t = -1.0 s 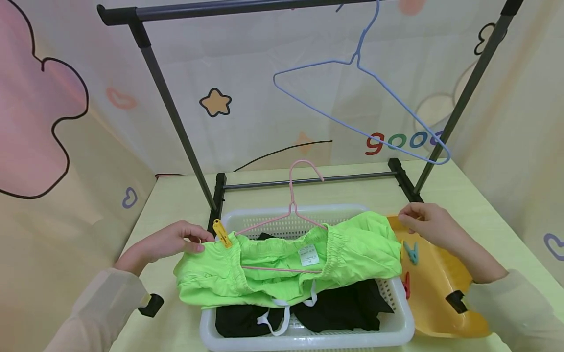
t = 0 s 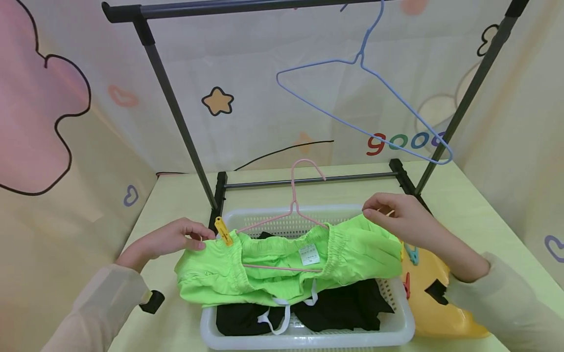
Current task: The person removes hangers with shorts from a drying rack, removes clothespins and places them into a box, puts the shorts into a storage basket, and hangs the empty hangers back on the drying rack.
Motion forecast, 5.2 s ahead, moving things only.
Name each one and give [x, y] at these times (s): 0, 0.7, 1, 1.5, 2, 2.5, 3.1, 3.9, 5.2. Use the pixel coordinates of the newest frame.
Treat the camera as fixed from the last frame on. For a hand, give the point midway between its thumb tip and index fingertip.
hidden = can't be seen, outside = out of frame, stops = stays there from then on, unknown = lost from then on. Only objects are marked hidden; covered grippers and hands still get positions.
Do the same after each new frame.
right hand: [361, 211] [328, 215] [313, 214] [287, 216] [271, 213] [252, 212] [235, 212] [226, 215] [228, 213]

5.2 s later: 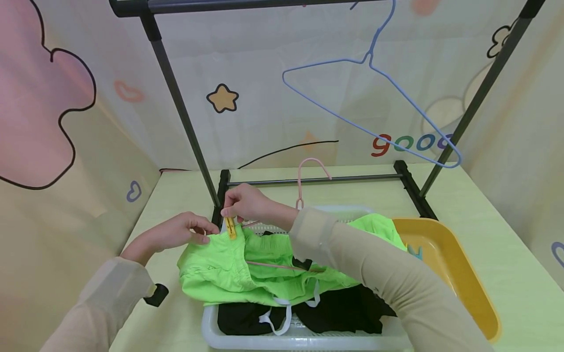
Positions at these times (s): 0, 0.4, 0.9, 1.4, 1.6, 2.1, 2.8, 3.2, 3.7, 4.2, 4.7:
yellow clothespin: [230, 226] [228, 220] [229, 214] [229, 209] [229, 208] [236, 192] [241, 190] [247, 194] [258, 199] [277, 211] [301, 207]
right hand: [232, 212] [232, 205] [234, 200] [236, 195] [236, 194] [244, 179] [246, 176] [251, 180] [260, 186] [278, 195] [302, 190]

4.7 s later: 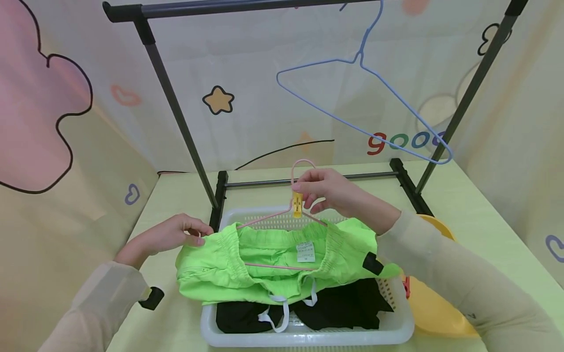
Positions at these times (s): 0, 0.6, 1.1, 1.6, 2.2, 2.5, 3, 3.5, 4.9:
yellow clothespin: [297, 205] [325, 206] [346, 205] [363, 208] [385, 212] [396, 217] [407, 224] [413, 235] [418, 272]
right hand: [297, 189] [324, 189] [342, 190] [357, 194] [379, 200] [391, 202] [401, 210] [404, 221] [408, 253]

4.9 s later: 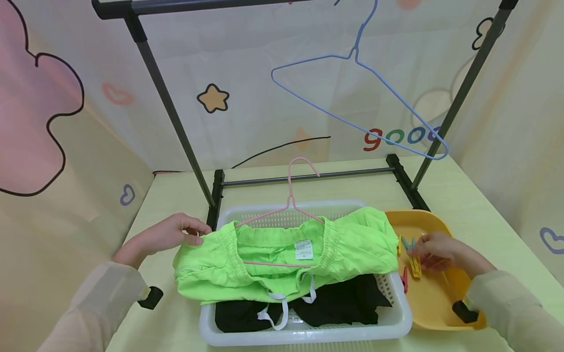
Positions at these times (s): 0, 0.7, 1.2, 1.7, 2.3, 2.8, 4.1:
right hand: [405, 248] [407, 255] [405, 257] [405, 257] [409, 246] [404, 234] [377, 214]

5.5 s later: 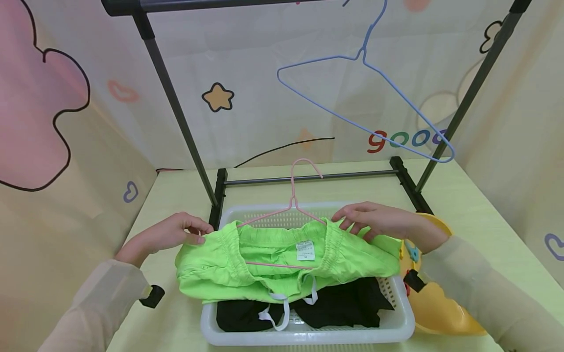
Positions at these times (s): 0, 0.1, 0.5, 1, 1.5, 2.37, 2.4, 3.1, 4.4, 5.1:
left hand: [217, 234] [217, 234] [216, 233] [217, 233] [218, 233] [235, 224] [236, 225] [246, 222] [260, 218] [271, 212]
right hand: [337, 214] [336, 215] [334, 221] [333, 230] [333, 230] [333, 230] [333, 230] [331, 230] [329, 230] [326, 227]

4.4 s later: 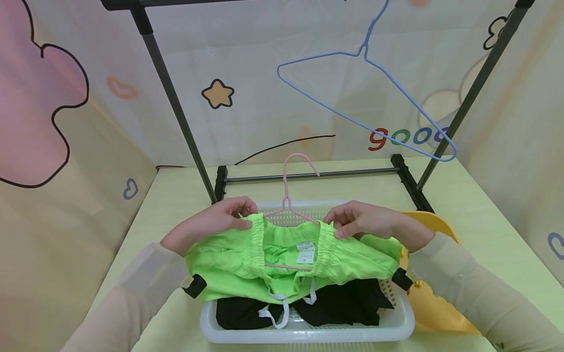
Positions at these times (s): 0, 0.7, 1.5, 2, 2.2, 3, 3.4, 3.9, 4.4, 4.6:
neon green shorts: [292, 260] [293, 256] [292, 250] [292, 247] [291, 246] [288, 245] stops
pink wire hanger: [287, 211] [283, 208] [280, 202] [279, 199] [278, 198] [266, 195] [259, 193] [254, 192] stops
left hand: [259, 217] [270, 211] [269, 203] [268, 200] [267, 199] [254, 197] [249, 197] [244, 197] stops
right hand: [329, 229] [326, 227] [314, 212] [311, 212] [314, 215] [335, 221] [346, 220] [354, 218] [361, 218] [364, 221]

